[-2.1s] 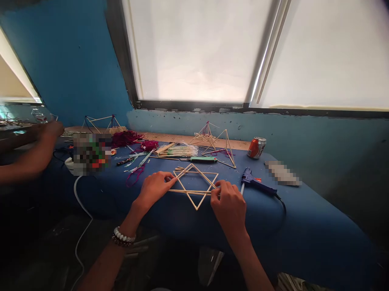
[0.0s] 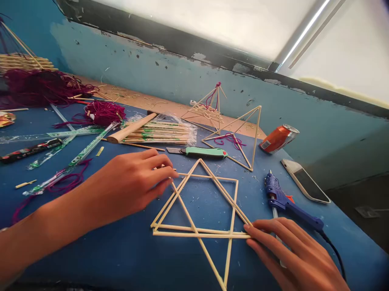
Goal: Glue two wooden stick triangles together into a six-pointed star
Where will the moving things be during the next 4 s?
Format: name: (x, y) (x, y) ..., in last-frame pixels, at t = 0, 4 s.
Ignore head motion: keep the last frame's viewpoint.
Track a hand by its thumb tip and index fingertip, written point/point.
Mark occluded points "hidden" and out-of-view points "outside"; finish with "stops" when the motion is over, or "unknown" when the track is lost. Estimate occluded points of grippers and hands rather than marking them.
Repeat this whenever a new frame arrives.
blue hot glue gun: (286, 203) (323, 222)
wooden stick triangle: (201, 210) (249, 224)
left hand: (170, 184)/(175, 185) (264, 288)/outside
right hand: (257, 241)/(247, 232) (317, 281)/(301, 223)

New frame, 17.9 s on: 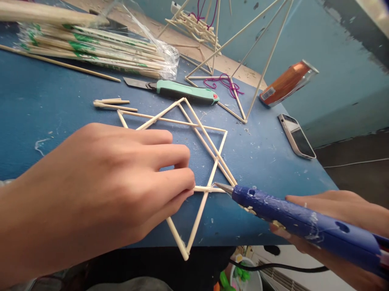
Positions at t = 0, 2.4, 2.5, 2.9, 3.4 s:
blue hot glue gun: hidden (313, 231) (315, 234) (336, 221) (381, 191)

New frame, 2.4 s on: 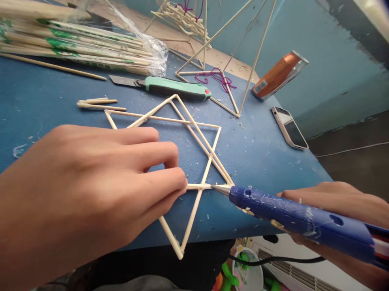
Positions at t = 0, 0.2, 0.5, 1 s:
blue hot glue gun: (307, 221) (309, 225) (329, 210) (371, 179)

